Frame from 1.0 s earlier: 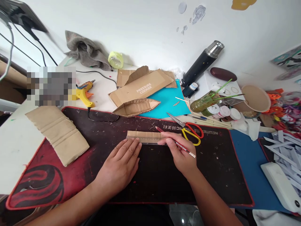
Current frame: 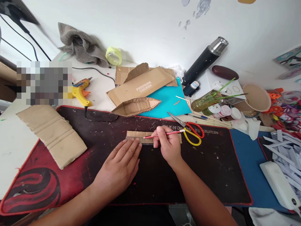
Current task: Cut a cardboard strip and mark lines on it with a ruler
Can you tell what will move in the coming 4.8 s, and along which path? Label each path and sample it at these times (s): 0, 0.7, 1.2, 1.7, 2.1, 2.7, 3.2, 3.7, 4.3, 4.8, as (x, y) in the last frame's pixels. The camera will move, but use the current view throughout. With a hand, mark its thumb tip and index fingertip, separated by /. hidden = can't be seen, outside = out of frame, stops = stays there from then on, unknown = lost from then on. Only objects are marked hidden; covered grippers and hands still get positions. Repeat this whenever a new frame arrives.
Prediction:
red pencil: (164, 134) (163, 133) (163, 134) (162, 133) (163, 133) (163, 133) (163, 133) (163, 133) (168, 130) (166, 131)
narrow cardboard strip: (154, 137) (153, 137) (153, 137) (154, 137) (154, 137) (153, 137) (154, 137) (154, 137) (154, 137) (143, 138)
left hand: (139, 158)/(142, 145) (139, 159)/(143, 145) (139, 159)/(142, 146) (139, 159)/(143, 145) (140, 159)/(142, 145) (139, 158)/(142, 145) (140, 159)/(142, 146) (139, 159)/(142, 145) (139, 154)/(143, 141) (129, 139)/(132, 130)
right hand: (158, 126)/(152, 137) (157, 124)/(152, 137) (156, 125)/(152, 137) (155, 125)/(151, 137) (156, 125)/(151, 136) (155, 125)/(151, 137) (156, 125)/(152, 136) (155, 125)/(151, 137) (167, 119)/(159, 131) (162, 121)/(154, 132)

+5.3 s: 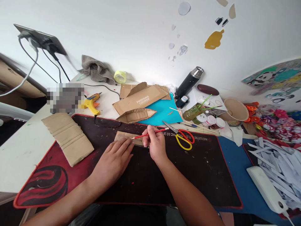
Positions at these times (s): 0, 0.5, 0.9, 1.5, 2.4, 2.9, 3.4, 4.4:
red pencil: (150, 134) (162, 137) (184, 148) (176, 155) (177, 154) (190, 148) (189, 148) (190, 145)
metal ruler: (139, 143) (148, 148) (149, 149) (148, 149) (149, 149) (161, 142) (163, 144) (165, 141)
narrow cardboard strip: (140, 140) (141, 139) (141, 139) (141, 139) (141, 139) (141, 139) (134, 135) (133, 135)
left hand: (131, 153)/(134, 144) (143, 159)/(145, 149) (144, 158)/(145, 148) (143, 159)/(145, 148) (142, 159)/(146, 150) (150, 156)/(154, 144) (127, 140)/(137, 133) (147, 151)/(152, 143)
right hand: (149, 124)/(144, 135) (160, 128)/(154, 140) (176, 140)/(171, 139) (168, 151)/(166, 149) (168, 150)/(169, 155) (179, 144)/(180, 146) (179, 143)/(180, 145) (181, 139)/(180, 139)

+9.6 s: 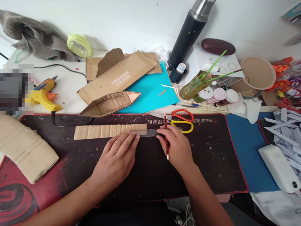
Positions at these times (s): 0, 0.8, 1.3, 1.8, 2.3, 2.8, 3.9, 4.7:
red pencil: (166, 137) (167, 137) (168, 138) (152, 125) (150, 125) stops
right hand: (159, 134)/(156, 131) (159, 134)/(156, 131) (158, 131)/(151, 130) (143, 115)/(140, 130) (141, 116)/(138, 130) (140, 117)/(137, 130) stops

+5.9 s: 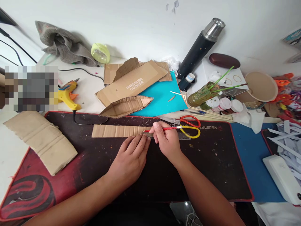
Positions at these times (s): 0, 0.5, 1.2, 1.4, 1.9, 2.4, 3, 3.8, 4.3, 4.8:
red pencil: (162, 129) (163, 129) (183, 134) (179, 141) (180, 145) (178, 135) (180, 142) (177, 148) (177, 140) (169, 135)
metal ruler: (164, 136) (164, 136) (165, 137) (164, 140) (163, 142) (163, 141) (162, 141) (162, 145) (165, 140) (160, 137)
left hand: (145, 152)/(152, 139) (145, 153)/(151, 139) (145, 151)/(150, 139) (145, 152)/(149, 141) (144, 152)/(148, 142) (145, 152)/(148, 142) (145, 149)/(148, 143) (144, 146)/(142, 147) (136, 135)/(134, 118) (131, 137)/(136, 128)
right hand: (155, 122)/(150, 134) (155, 122)/(151, 134) (174, 126)/(167, 128) (168, 135)/(165, 132) (174, 136)/(164, 135) (170, 125)/(161, 133) (168, 134)/(164, 131) (168, 141)/(162, 139) (168, 133)/(162, 130) (162, 129)/(157, 127)

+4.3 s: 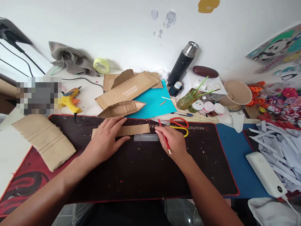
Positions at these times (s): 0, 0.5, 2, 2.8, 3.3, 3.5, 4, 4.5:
red pencil: (165, 137) (159, 134) (157, 136) (159, 134) stops
metal ruler: (155, 137) (151, 136) (149, 133) stops
left hand: (129, 134)/(128, 119) (124, 136)/(129, 128) (123, 140)/(134, 134) stops
right hand: (157, 132)/(153, 130) (153, 129)/(149, 128) (149, 135)/(147, 130) stops

